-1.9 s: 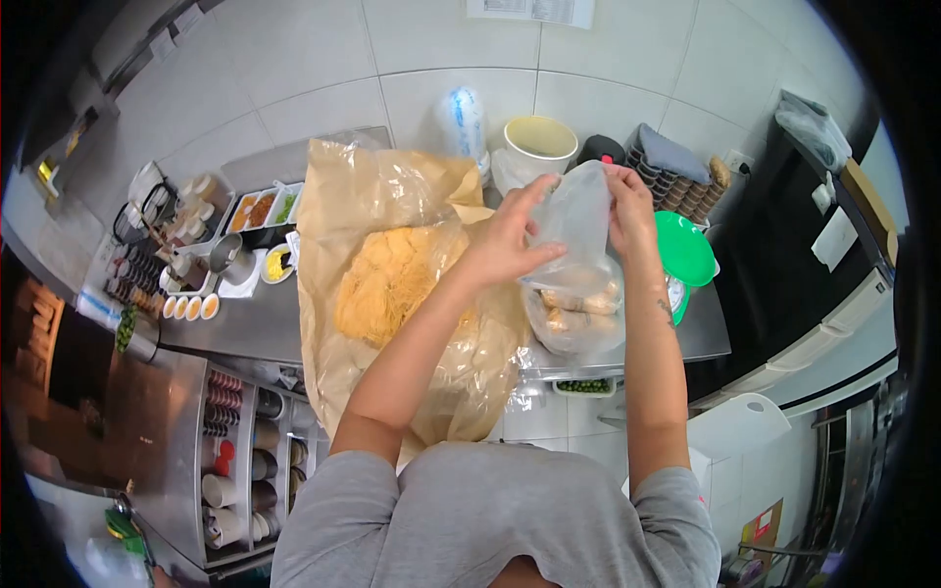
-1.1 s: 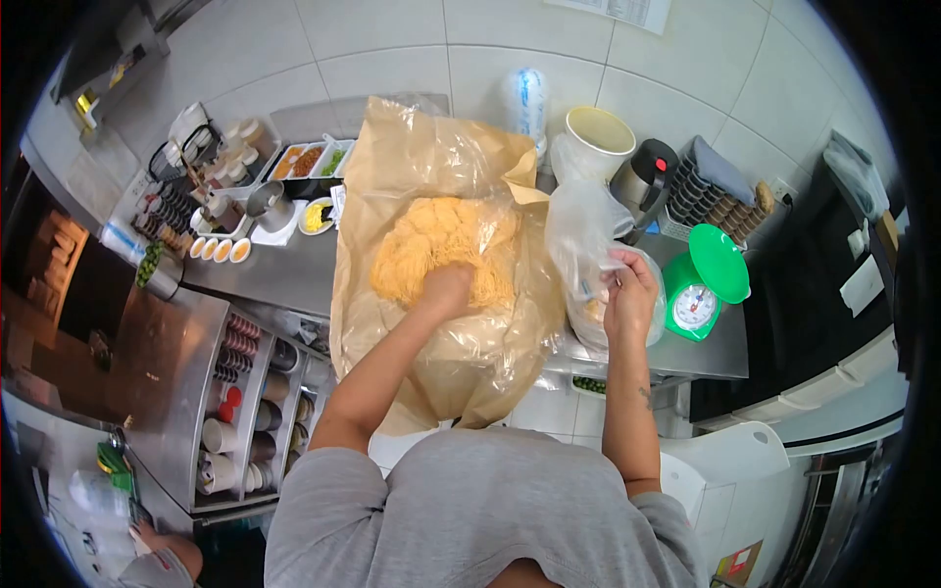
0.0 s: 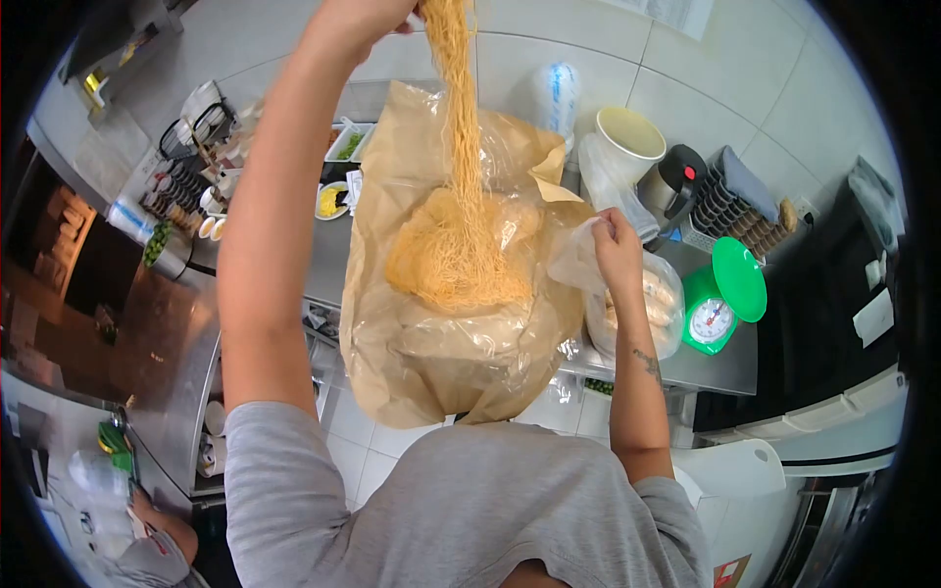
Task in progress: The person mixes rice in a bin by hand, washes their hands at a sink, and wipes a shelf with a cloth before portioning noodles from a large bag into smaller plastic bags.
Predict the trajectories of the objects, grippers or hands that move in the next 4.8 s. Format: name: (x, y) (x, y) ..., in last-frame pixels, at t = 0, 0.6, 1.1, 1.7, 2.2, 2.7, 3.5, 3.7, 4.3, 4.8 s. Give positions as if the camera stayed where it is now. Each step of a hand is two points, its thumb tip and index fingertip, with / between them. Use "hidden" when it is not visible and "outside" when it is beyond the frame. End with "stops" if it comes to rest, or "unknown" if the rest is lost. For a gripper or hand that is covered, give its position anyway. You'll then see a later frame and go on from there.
small clear plastic bag: (578, 256) (570, 290) (525, 285) (539, 242) (497, 233) (490, 252) (535, 246) (531, 249) (524, 262) (549, 261)
handful of yellow noodles: (460, 118) (490, 235) (480, 147) (472, 223) (467, 282) (474, 288) (511, 269) (517, 263) (511, 264) (543, 262)
left hand: outside (483, 209)/(496, 179) (467, 76)/(472, 52) (459, 219)/(464, 185) (462, 266)/(470, 244) (487, 255)/(496, 249) (527, 247)/(528, 224) (504, 282)/(496, 250) (398, 217)/(398, 227) (333, 229)/(329, 240)
right hand: (601, 222)/(600, 222) (570, 259)/(569, 245) (521, 265)/(522, 251) (571, 212)/(582, 210) (467, 228)/(467, 222) (484, 236)/(478, 224) (553, 207)/(548, 208) (540, 220)/(541, 213) (545, 259)/(537, 241) (569, 245)/(571, 230)

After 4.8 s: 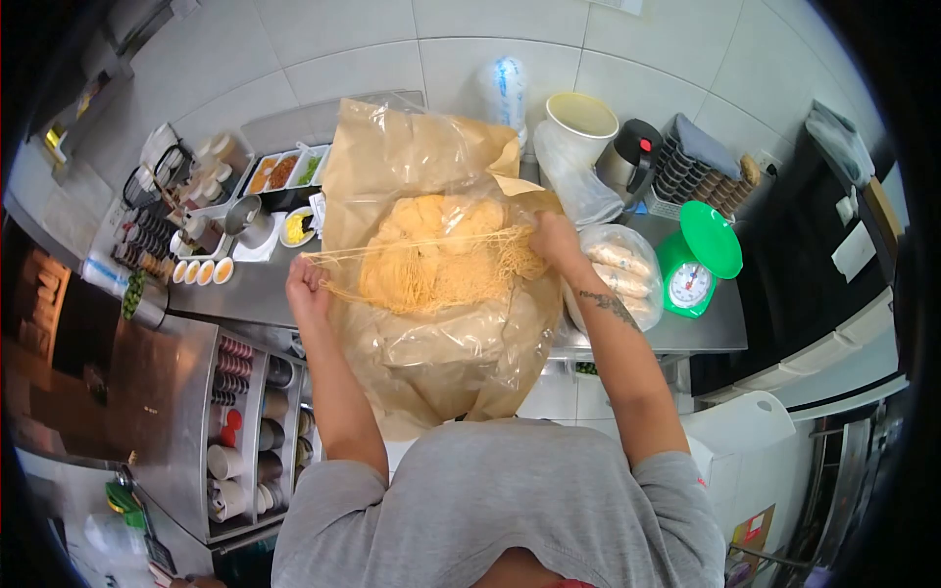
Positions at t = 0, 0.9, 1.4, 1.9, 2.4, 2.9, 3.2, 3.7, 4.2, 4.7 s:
small clear plastic bag: (519, 253) (510, 238) (549, 192) (693, 157) (721, 240) (720, 239) (691, 217) (514, 275) (523, 273) (513, 293)
handful of yellow noodles: (513, 254) (510, 260) (551, 219) (689, 174) (716, 249) (715, 248) (688, 240) (502, 298) (515, 298) (497, 316)
left hand: (303, 254)/(301, 266) (499, 234)/(508, 225) (486, 280)/(481, 269) (460, 285)/(466, 278) (452, 281)/(451, 277) (446, 282)/(445, 278) (517, 285)/(503, 254) (513, 252)/(511, 244) (514, 291)/(511, 283) (497, 286)/(506, 275)
right hand: (536, 234)/(537, 220) (497, 183)/(498, 191) (561, 106)/(552, 125) (727, 90)/(719, 100) (742, 217)/(741, 211) (740, 220)/(742, 214) (720, 164)/(709, 163) (531, 232)/(521, 231) (554, 244)/(549, 240) (545, 282)/(538, 255)

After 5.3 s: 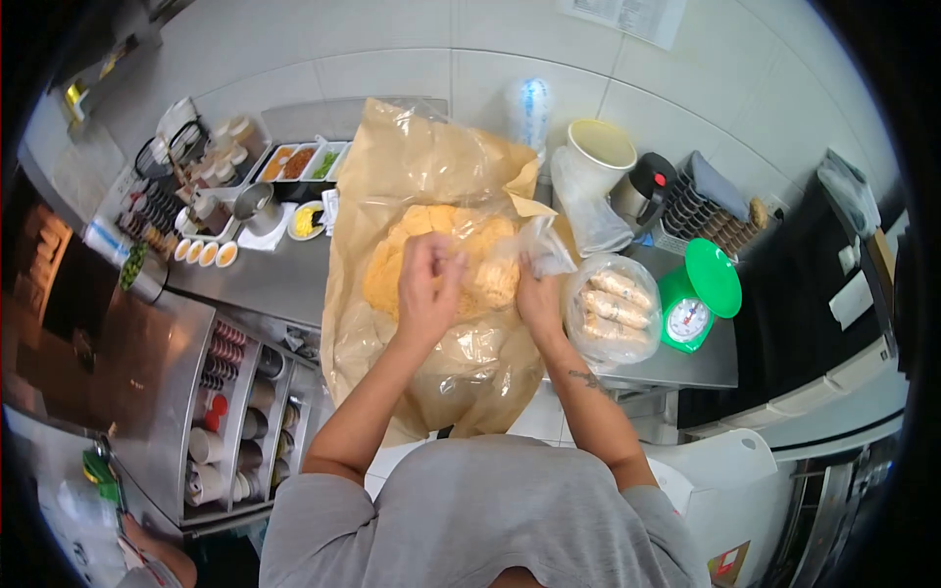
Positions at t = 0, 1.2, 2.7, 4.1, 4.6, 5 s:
small clear plastic bag: (518, 262) (592, 276) (648, 265) (634, 274) stops
small clear plastic bag: (590, 209) (590, 209) (590, 209) (553, 202) (539, 223) (565, 255)
handful of yellow noodles: (497, 279) (598, 281) (648, 267) (634, 274) stops
handful of yellow noodles: hidden hidden hidden hidden (436, 223) (468, 230)
left hand: (472, 263)/(455, 244) (586, 264)/(589, 257) (625, 271)/(641, 248) (559, 255)/(554, 240) (429, 229)/(421, 224) (448, 206)/(453, 198)
right hand: (519, 255)/(519, 252) (595, 272)/(584, 258) (642, 251)/(638, 247) (597, 253)/(601, 228) (586, 264)/(581, 247) (622, 260)/(619, 244)

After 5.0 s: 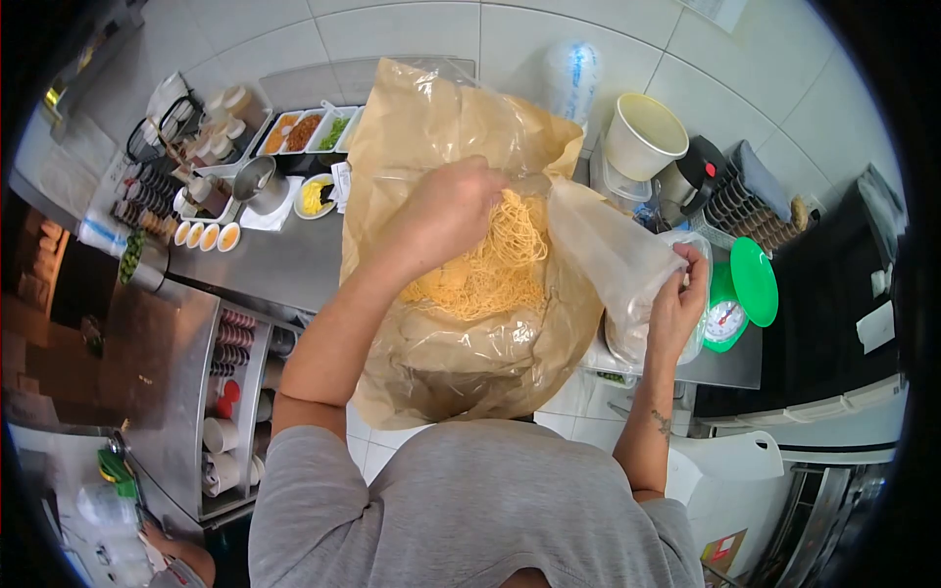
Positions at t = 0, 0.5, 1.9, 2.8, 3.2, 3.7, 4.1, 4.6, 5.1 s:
small clear plastic bag: (613, 253) (629, 263) (611, 274) (592, 264) (570, 255) (521, 209) (516, 233) (523, 242) (558, 249)
handful of yellow noodles: (513, 229) (517, 226) (505, 179) (512, 203) (501, 282) (485, 278) (496, 281) (509, 266) (547, 260)
left hand: (490, 199)/(496, 189) (522, 160)/(526, 151) (529, 41)/(510, 57) (511, 147)/(509, 120) (488, 282)/(501, 265) (486, 264)/(495, 240) (491, 257)/(506, 231) (507, 261)/(501, 216) (540, 253)/(551, 217)
right hand: (679, 270)/(677, 252) (693, 271)/(692, 251) (660, 260)/(656, 248) (646, 254)/(642, 240) (600, 243)/(594, 227) (493, 230)/(494, 222) (525, 265)/(519, 242) (541, 203)/(531, 205) (577, 202)/(569, 198)

